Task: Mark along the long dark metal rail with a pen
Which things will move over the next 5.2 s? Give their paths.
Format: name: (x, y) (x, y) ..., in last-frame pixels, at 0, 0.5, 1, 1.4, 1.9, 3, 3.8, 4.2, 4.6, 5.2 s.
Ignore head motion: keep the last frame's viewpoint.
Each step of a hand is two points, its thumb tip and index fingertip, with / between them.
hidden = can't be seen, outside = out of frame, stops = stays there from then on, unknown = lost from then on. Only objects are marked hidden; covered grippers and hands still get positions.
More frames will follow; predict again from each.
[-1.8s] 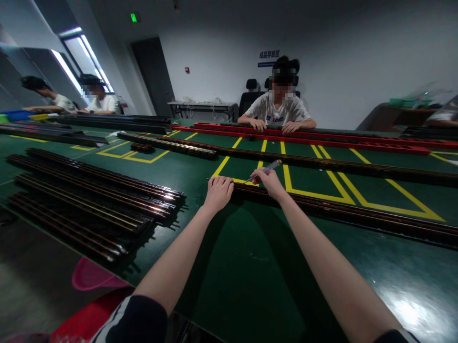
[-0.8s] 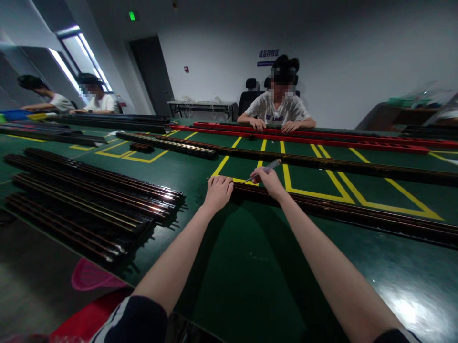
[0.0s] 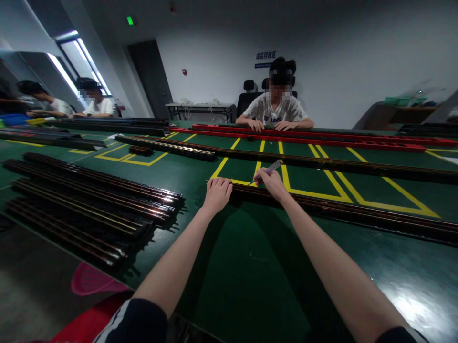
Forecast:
gray marker pen: (269, 171) (274, 171) (274, 172) (277, 171) stops
right hand: (255, 169)/(254, 179) (258, 167)/(259, 179) (257, 168)/(259, 179) (262, 168)/(261, 179) stops

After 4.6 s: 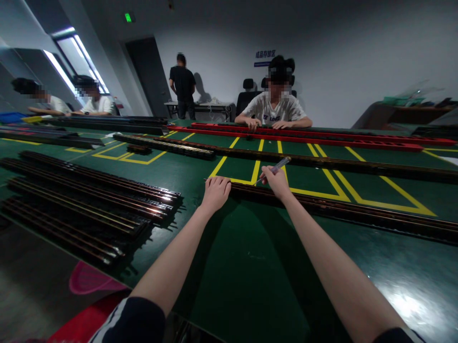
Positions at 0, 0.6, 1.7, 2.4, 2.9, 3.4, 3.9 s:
gray marker pen: (276, 168) (277, 170) (291, 173) (295, 173) (303, 175) (308, 175) (308, 176)
long dark metal rail: (327, 208) (329, 208) (334, 208) (339, 209) (340, 211) stops
left hand: (230, 183)/(231, 182) (231, 184)/(234, 181) (253, 196)/(251, 185) (254, 183)/(254, 187) (261, 182)/(259, 187) (264, 184)/(262, 190) (264, 184)/(262, 190)
right hand: (261, 167)/(261, 178) (262, 167)/(262, 178) (274, 169)/(276, 181) (278, 169)/(279, 182) (286, 171)/(285, 183) (291, 172)/(289, 183) (292, 171)/(290, 183)

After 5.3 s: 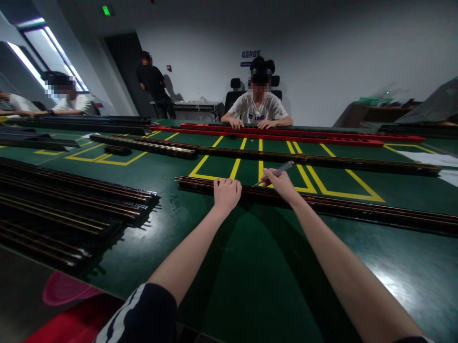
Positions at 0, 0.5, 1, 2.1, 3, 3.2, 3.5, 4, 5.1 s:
left hand: (239, 182)/(239, 186) (239, 182)/(237, 187) (239, 182)/(238, 187) (239, 182)/(238, 186) (240, 182)/(238, 187) (239, 181)/(238, 184) (247, 182)/(246, 185) (253, 184)/(250, 190) (241, 181)/(240, 187)

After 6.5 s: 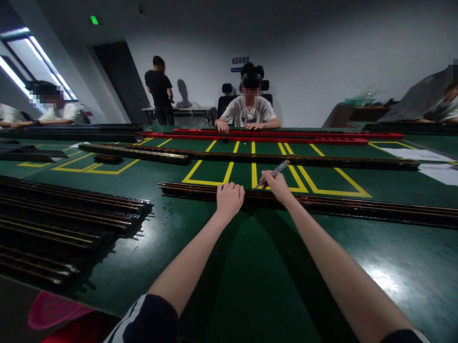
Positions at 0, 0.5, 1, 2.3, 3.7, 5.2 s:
long dark metal rail: (298, 202) (298, 202) (295, 202) (292, 201) (292, 201) (287, 201)
left hand: (242, 186)/(241, 192) (239, 185)/(238, 191) (232, 184)/(232, 191) (228, 184)/(229, 190) (240, 186)/(239, 191) (231, 184)/(232, 190)

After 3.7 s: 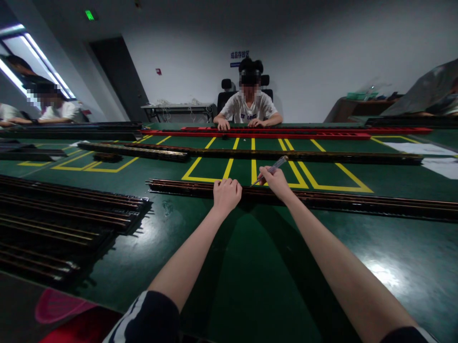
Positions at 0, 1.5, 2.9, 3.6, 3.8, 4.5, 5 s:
gray marker pen: (273, 170) (273, 170) (277, 168) (278, 170) (279, 170) (282, 169) (286, 171)
left hand: (239, 183)/(238, 188) (230, 180)/(231, 186) (238, 182)/(238, 186) (242, 182)/(241, 191) stops
right hand: (257, 166)/(259, 178) (259, 167)/(260, 179) (262, 166)/(264, 178) (261, 166)/(264, 179) (263, 166)/(265, 179) (265, 167)/(266, 179) (269, 166)/(271, 179)

